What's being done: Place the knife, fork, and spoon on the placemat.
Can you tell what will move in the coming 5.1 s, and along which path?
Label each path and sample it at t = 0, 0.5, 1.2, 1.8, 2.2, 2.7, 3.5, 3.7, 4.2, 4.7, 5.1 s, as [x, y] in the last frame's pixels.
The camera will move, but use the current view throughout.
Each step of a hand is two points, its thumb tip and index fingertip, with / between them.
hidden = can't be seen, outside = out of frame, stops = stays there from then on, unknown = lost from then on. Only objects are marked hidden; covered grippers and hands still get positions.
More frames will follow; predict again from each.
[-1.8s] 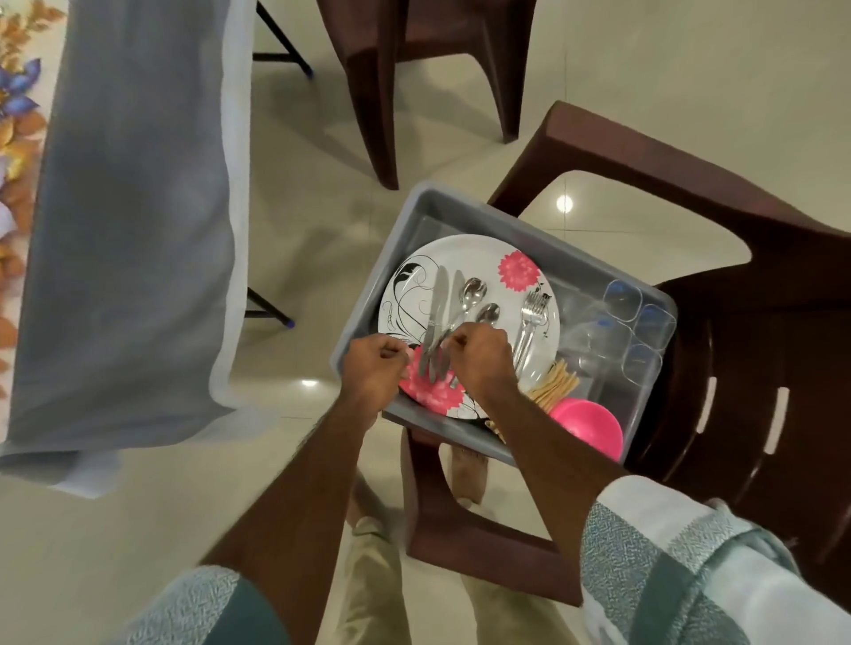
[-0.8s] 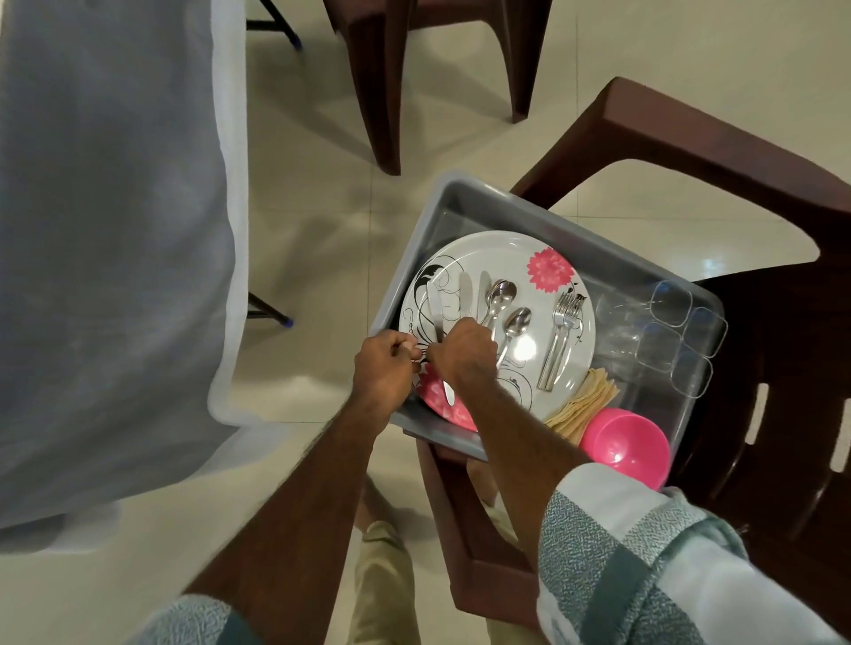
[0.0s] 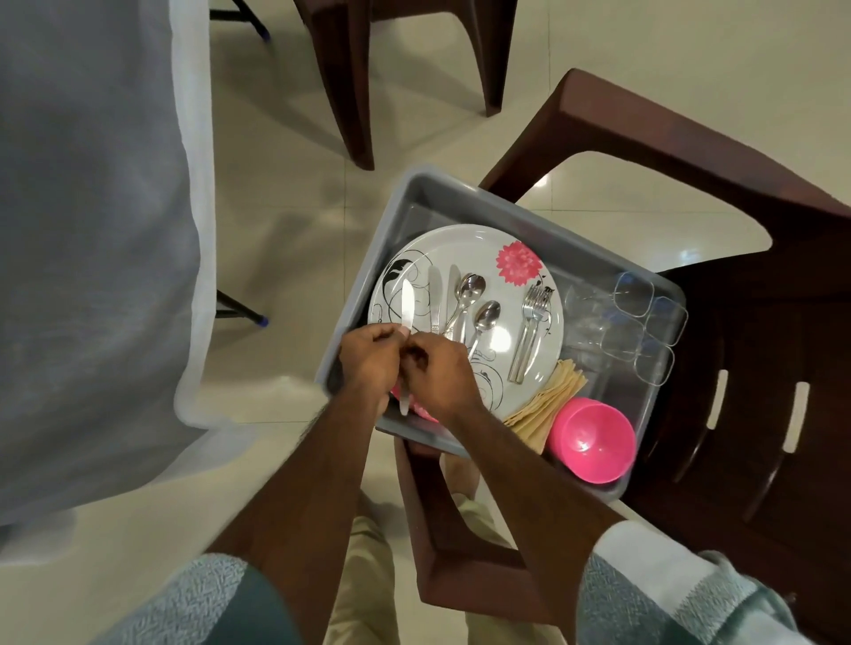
steel table knife: [406, 339] [398, 354] [425, 338] [480, 357] [483, 357] [477, 348] outside outside hidden outside outside
steel spoon: [460, 309] [455, 315] [450, 323] [489, 343] [492, 343] [486, 335] outside outside hidden outside outside
steel fork: [527, 332] [527, 332] [527, 332] [527, 332] [531, 329] [531, 329] outside outside outside outside outside
left hand: [404, 335]/[410, 332] [405, 352]/[401, 337] [435, 336]/[429, 324] [496, 343]/[493, 337] [496, 343]/[489, 336] [492, 334]/[484, 328] outside outside unknown
right hand: [409, 356]/[400, 359] [445, 323]/[459, 331] [452, 335]/[444, 335] [522, 344]/[522, 346] [541, 341]/[540, 340] [540, 336]/[535, 332] outside outside outside unknown

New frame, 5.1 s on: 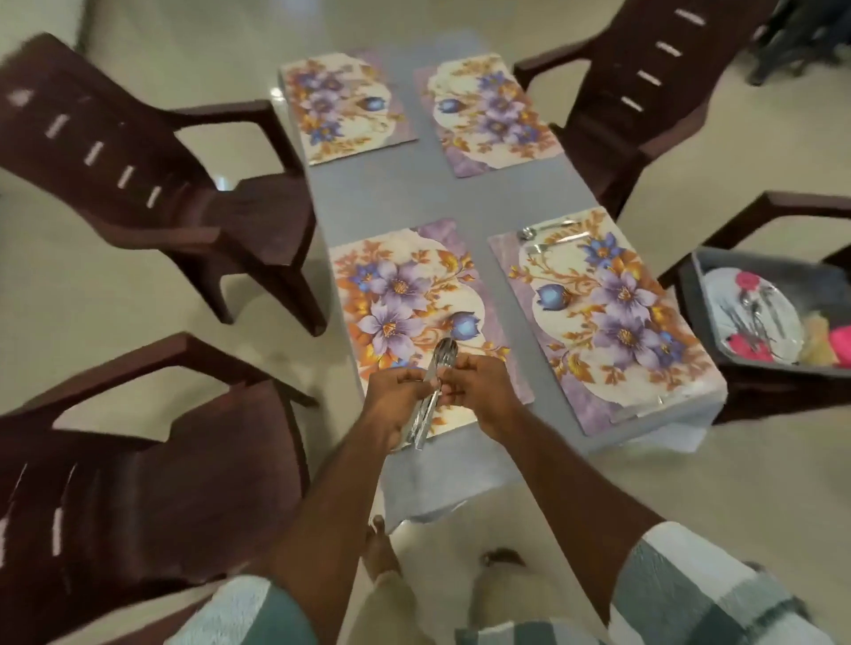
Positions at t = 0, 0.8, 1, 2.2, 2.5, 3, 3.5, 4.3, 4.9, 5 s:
steel table knife: [423, 396] [380, 295] [352, 244] [417, 321] [421, 326] [421, 336] [418, 338] [425, 346] stops
steel spoon: [432, 388] [393, 298] [370, 255] [434, 339] [436, 341] [440, 352] [437, 353] [450, 412] stops
steel fork: [435, 392] [440, 323] [428, 293] [443, 390] [437, 392] [437, 390] [435, 387] [442, 383] stops
left hand: [439, 392]/[435, 385] [389, 308]/[387, 300] [368, 267]/[370, 255] [433, 347]/[436, 337] [435, 347]/[437, 339] [437, 361]/[439, 351] [436, 361]/[437, 352] [441, 364]/[441, 362] [436, 358]/[437, 358] [437, 358]/[437, 359]
right hand: [440, 375]/[441, 379] [458, 324]/[457, 323] [437, 300]/[436, 293] [461, 400]/[460, 397] [460, 386]/[462, 398] [451, 383]/[461, 397] [459, 381]/[464, 394] [476, 425]/[474, 412] [479, 413]/[477, 417] [479, 413]/[479, 417]

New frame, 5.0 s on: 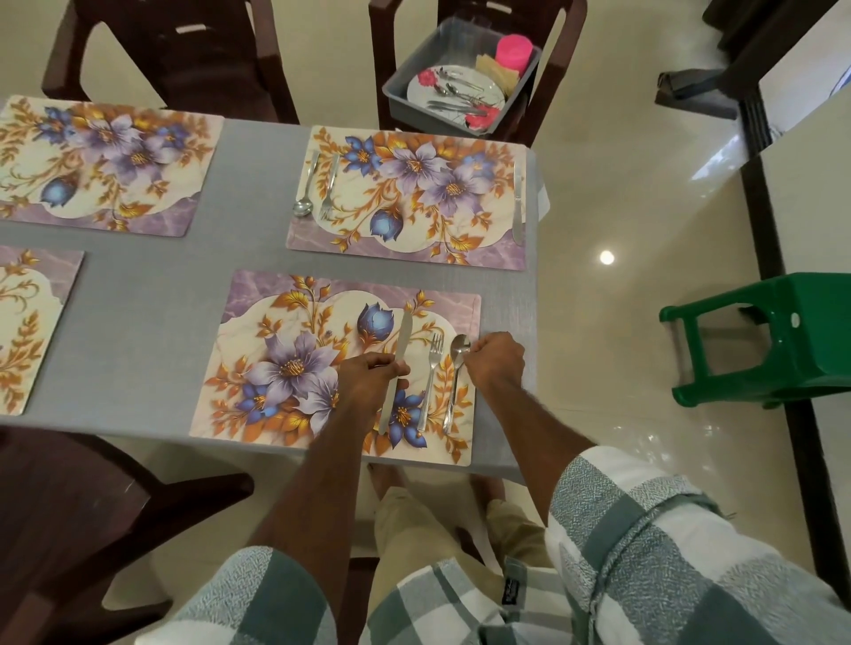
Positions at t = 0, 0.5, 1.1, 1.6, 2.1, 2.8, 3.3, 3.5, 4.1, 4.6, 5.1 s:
steel table knife: [395, 371] [381, 368] [289, 354] [231, 367] [231, 367] [220, 352] stops
steel spoon: [455, 378] [455, 360] [455, 360] [455, 360] [455, 360] [455, 360] [455, 360] [455, 360] [455, 360] [455, 360] hidden
left hand: [402, 364]/[401, 365] [386, 359]/[385, 358] [274, 398]/[272, 397] [207, 398]/[200, 396] [199, 390]/[194, 390] [195, 384]/[189, 384] [212, 362]/[210, 364] [277, 310]/[269, 304] [541, 273]/[517, 221] [661, 254]/[631, 208] [582, 118]/[555, 90]
right hand: [469, 351]/[472, 353] [441, 316]/[445, 327] [317, 320]/[304, 323] [249, 327]/[243, 325] [243, 320]/[252, 316] [223, 351]/[233, 329] [249, 324]/[260, 306] [326, 300]/[333, 281] [572, 280]/[581, 258] [681, 250]/[685, 226] [604, 112]/[601, 101]

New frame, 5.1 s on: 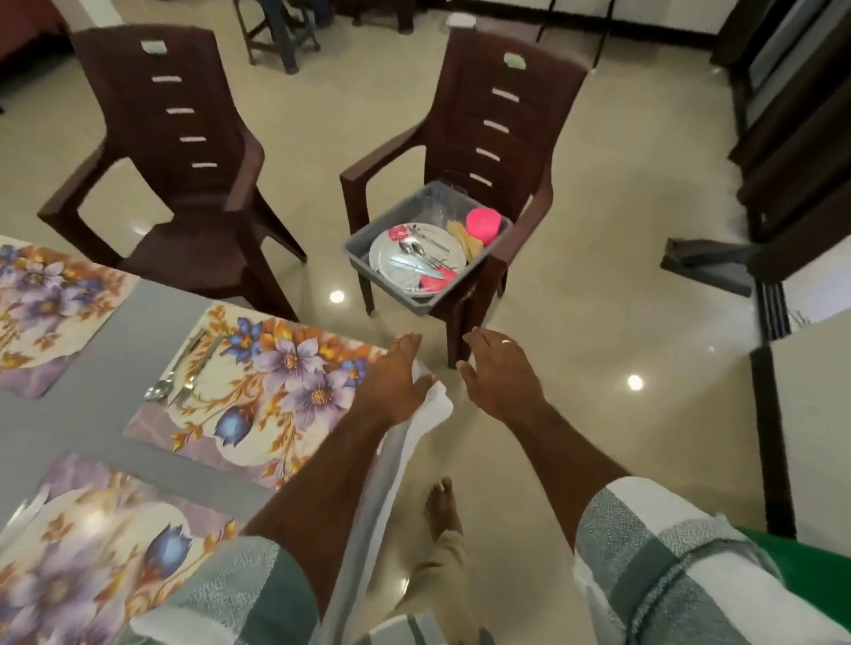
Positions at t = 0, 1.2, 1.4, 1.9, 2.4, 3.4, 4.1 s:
left hand: [430, 373]/[414, 333] [417, 261]/[415, 257] [417, 263]/[416, 262] [419, 268]/[419, 265] [406, 276]/[408, 270] [411, 282]/[408, 275] [420, 267]/[420, 264]
right hand: [465, 365]/[472, 346] [429, 258]/[433, 258] [428, 266]/[429, 267] [426, 275]/[430, 270] [419, 273]/[422, 270] [425, 284]/[426, 278] [437, 254]/[439, 250]

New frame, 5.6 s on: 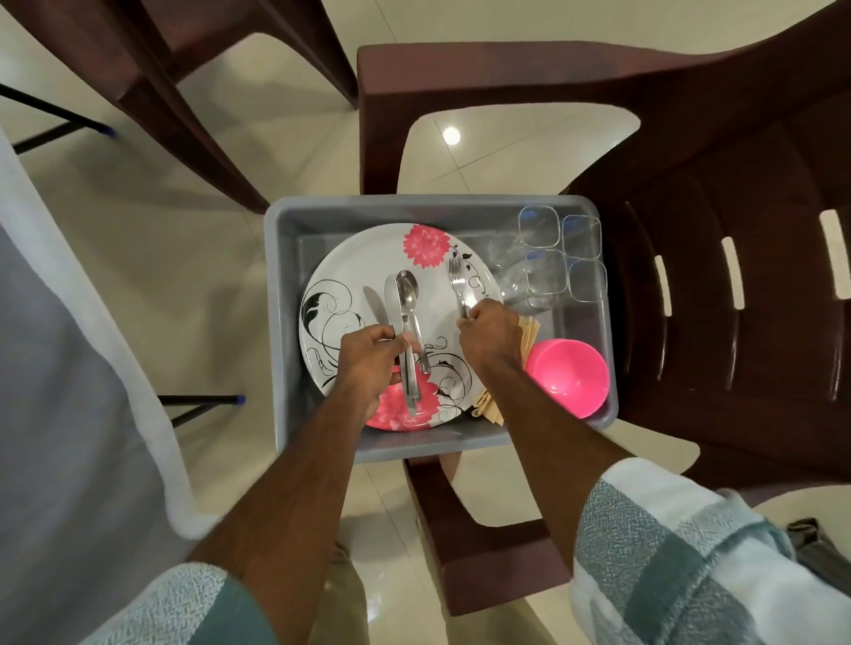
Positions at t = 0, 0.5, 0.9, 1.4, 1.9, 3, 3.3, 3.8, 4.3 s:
steel table knife: [402, 342] [397, 344] [391, 347] [282, 447] outside hidden hidden hidden hidden
steel spoon: [411, 332] [405, 337] [401, 336] [286, 436] outside hidden hidden hidden hidden
steel fork: [463, 298] [462, 306] [457, 309] [289, 416] outside hidden hidden hidden hidden
left hand: [408, 336]/[411, 337] [402, 336]/[406, 337] [400, 338]/[402, 343] [290, 438]/[297, 445] outside unknown
right hand: [460, 319]/[470, 320] [464, 325]/[464, 335] [456, 323]/[451, 332] [307, 433]/[297, 444] outside outside unknown

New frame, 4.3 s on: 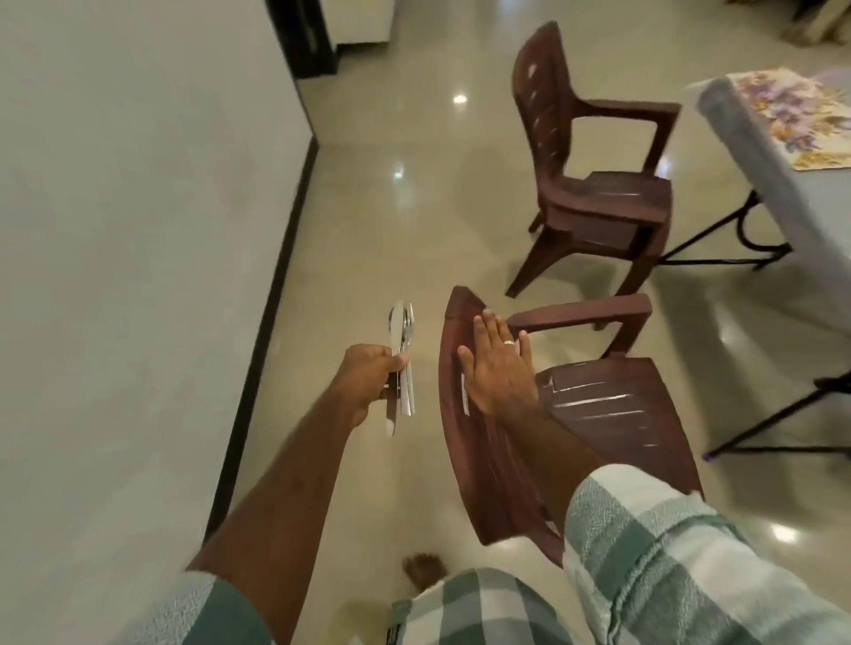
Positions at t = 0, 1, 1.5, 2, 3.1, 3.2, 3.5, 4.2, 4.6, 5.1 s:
steel table knife: [394, 370] [439, 104] [520, 17] outside outside outside outside [827, 69] [832, 101] [834, 113]
steel spoon: [402, 360] [447, 102] [526, 17] outside outside outside outside [830, 70] [833, 103] [837, 115]
steel fork: [408, 358] [452, 102] [530, 17] outside outside outside outside [830, 112] [839, 139] [838, 148]
left hand: [403, 358]/[405, 368] [449, 101]/[446, 107] [527, 16]/[525, 23] outside outside outside outside [823, 71]/[824, 70] [834, 102]/[832, 104] [836, 113]/[833, 118]
right hand: [465, 344]/[481, 316] [477, 132]/[504, 134] [547, 47]/[571, 51] [584, 1]/[607, 6] outside outside outside [823, 109]/[816, 117] [833, 139]/[831, 144] [832, 146]/[832, 153]

